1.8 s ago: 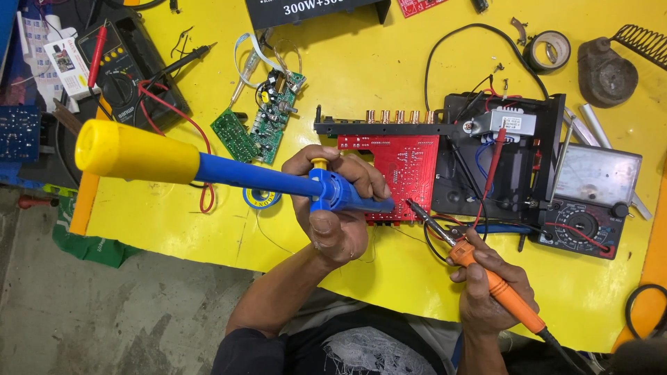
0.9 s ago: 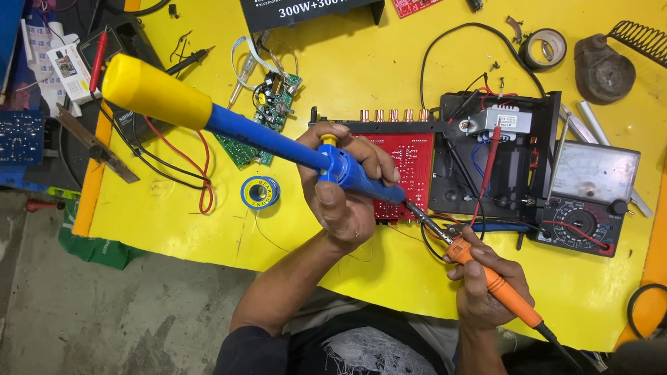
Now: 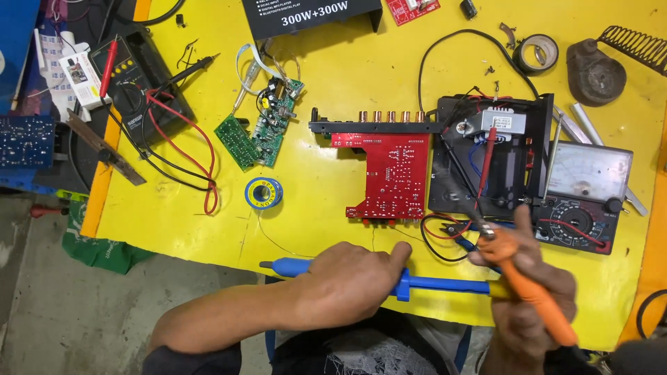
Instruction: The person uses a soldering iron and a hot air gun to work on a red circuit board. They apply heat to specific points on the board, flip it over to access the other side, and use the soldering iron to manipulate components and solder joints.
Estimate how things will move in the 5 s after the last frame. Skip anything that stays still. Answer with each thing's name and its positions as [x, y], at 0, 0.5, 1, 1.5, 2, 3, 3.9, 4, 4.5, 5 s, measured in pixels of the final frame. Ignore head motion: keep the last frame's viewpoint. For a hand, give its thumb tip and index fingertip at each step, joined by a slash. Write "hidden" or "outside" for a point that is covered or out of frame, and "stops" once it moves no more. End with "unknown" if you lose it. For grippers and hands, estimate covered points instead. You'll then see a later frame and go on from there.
blue and yellow desoldering pump: [396, 282] [379, 259] [280, 201] [297, 215] [300, 216] [300, 214] [295, 188] [295, 188] [207, 158] [288, 130]
orange soldering iron: [511, 267] [590, 273] [471, 258] [471, 258] [469, 258] [466, 257] [463, 258] [465, 258] [547, 290] outside
left hand: [371, 287]/[394, 264] [363, 267]/[378, 239] [296, 230]/[313, 167] [318, 237]/[330, 177] [320, 236]/[331, 176] [321, 235]/[332, 175] [316, 211]/[332, 159] [319, 211]/[332, 160] [269, 174]/[215, 128] [320, 156]/[290, 113]
right hand: [531, 313]/[529, 268] [576, 303]/[594, 274] [472, 256]/[472, 246] [475, 257]/[475, 247] [474, 257]/[473, 247] [469, 258]/[471, 247] [464, 260]/[466, 252] [464, 261]/[466, 252] [548, 293]/[554, 279] outside

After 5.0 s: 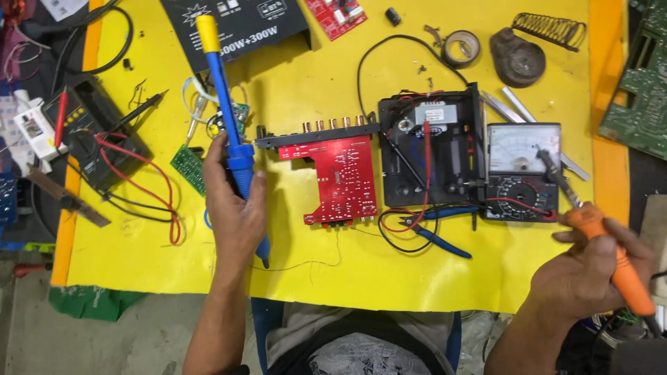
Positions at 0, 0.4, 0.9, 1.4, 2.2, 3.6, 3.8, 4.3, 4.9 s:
blue and yellow desoldering pump: [238, 151] [246, 132] stops
orange soldering iron: [599, 240] outside outside [630, 61] [578, 49] stops
large red circuit board with black panel: [339, 173] [339, 173] [341, 169] [340, 170] [292, 116] [313, 132] stops
small black capacitor: [393, 17] [393, 17] [393, 17] [393, 17] hidden [315, 151] [318, 147] [313, 155] [298, 158]
left hand: [260, 171]/[224, 135] [263, 159]/[238, 121] [365, 225]/[345, 188] [363, 219]/[347, 180] [254, 178]/[253, 147] [288, 190]/[282, 154] [294, 193]/[287, 157] [298, 195]/[290, 157] [299, 193]/[293, 156]
right hand: [600, 237]/[612, 221] [665, 97]/[664, 87] [658, 66]/[649, 67] [610, 66]/[582, 73] [400, 19]/outside [322, 152]/[317, 132] [327, 149]/[319, 133] [326, 153]/[312, 139] [307, 161]/[297, 141]

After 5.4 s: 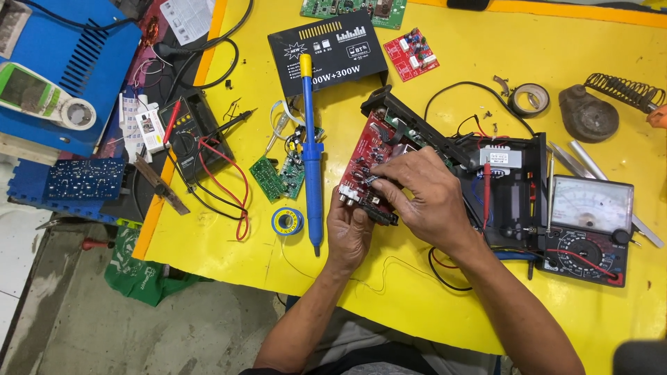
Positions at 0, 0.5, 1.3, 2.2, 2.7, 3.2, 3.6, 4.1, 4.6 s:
right hand: [374, 178]/[370, 169] [371, 173]/[365, 163] [370, 173]/[365, 164] [369, 175]/[364, 170] [367, 175]/[365, 172] [363, 176]/[362, 169] [363, 176]/[361, 169] [358, 178]/[356, 172] [357, 176]/[358, 170]

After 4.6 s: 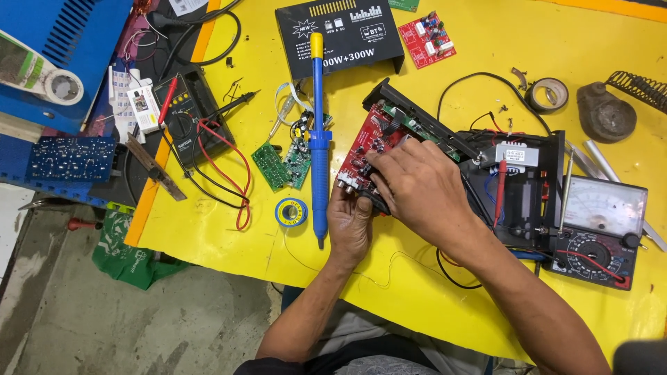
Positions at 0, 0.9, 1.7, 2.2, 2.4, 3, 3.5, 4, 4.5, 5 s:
large red circuit board with black panel: [379, 144] [377, 145] [377, 144] [379, 142] [382, 142] [419, 158] [366, 156] [380, 182] [421, 195] [417, 190]
left hand: [364, 197]/[352, 165] [366, 196]/[354, 166] [361, 195]/[367, 185] [372, 195]/[352, 166] [380, 193]/[361, 165] [416, 226]/[397, 180] [357, 218]/[352, 196] [369, 250]/[354, 218] [408, 245]/[424, 224] [408, 278]/[391, 253]
right hand: [371, 169]/[373, 162] [372, 174]/[375, 172] [368, 172]/[369, 167] [380, 204]/[372, 164] [386, 208]/[377, 160] [412, 258]/[432, 197] [364, 248]/[365, 195] [376, 271]/[383, 236] [425, 230]/[422, 214] [433, 221]/[420, 214]

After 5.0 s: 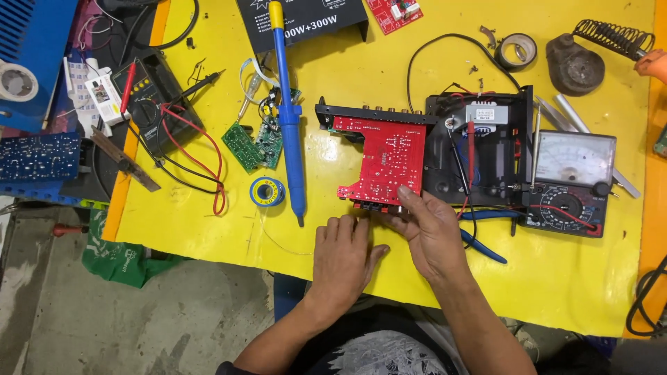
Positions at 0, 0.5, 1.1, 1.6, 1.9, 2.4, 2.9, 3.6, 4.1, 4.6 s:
orange soldering iron: [653, 65] [653, 65] [653, 65] [653, 65] [653, 65] [653, 65] [653, 65] [653, 65] [593, 127] [541, 181]
large red circuit board with black panel: [387, 156] [390, 159] [390, 159] [390, 162] [391, 161] [382, 157] [376, 158] [373, 165] [370, 161] [365, 163]
thin solder wire strand: [306, 254] [311, 259] [301, 265] [331, 238] [331, 238] [267, 231] [285, 245] [299, 242] [290, 254] [276, 253]
left hand: [386, 245]/[368, 223] [387, 243]/[385, 225] [357, 241]/[363, 241] [372, 189]/[371, 192] [377, 187]/[377, 188] [321, 187]/[324, 189] [356, 209]/[357, 209] [355, 206]/[354, 205] [352, 196]/[351, 201] [344, 200]/[347, 208]
right hand: [403, 185]/[393, 181] [406, 187]/[397, 183] [404, 191]/[394, 186] [404, 193]/[395, 192] [409, 192]/[398, 191] [394, 192]/[382, 190] [374, 202]/[370, 191] [526, 183]/[517, 160] [646, 122]/[627, 111] [563, 167]/[558, 169]

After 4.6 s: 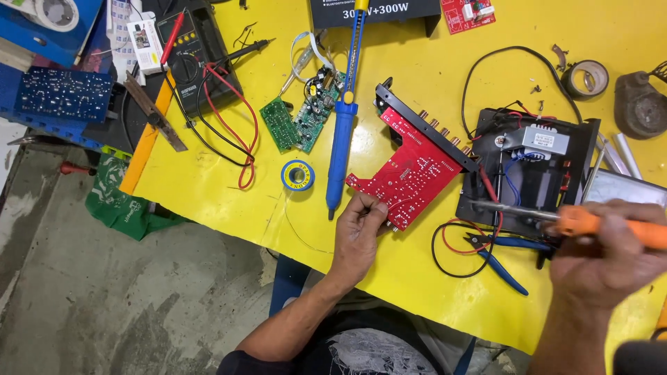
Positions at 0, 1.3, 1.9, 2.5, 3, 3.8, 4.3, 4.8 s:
orange soldering iron: [594, 223] [470, 197] [517, 201] [498, 199] [494, 184] [495, 175] [493, 175] [496, 184]
right hand: [620, 213]/[612, 214] [452, 208]/[457, 192] [514, 201]/[510, 194] [496, 199]/[493, 194] [491, 185]/[491, 181] [491, 172]/[487, 170] [489, 175]/[485, 170] [492, 185]/[492, 180]

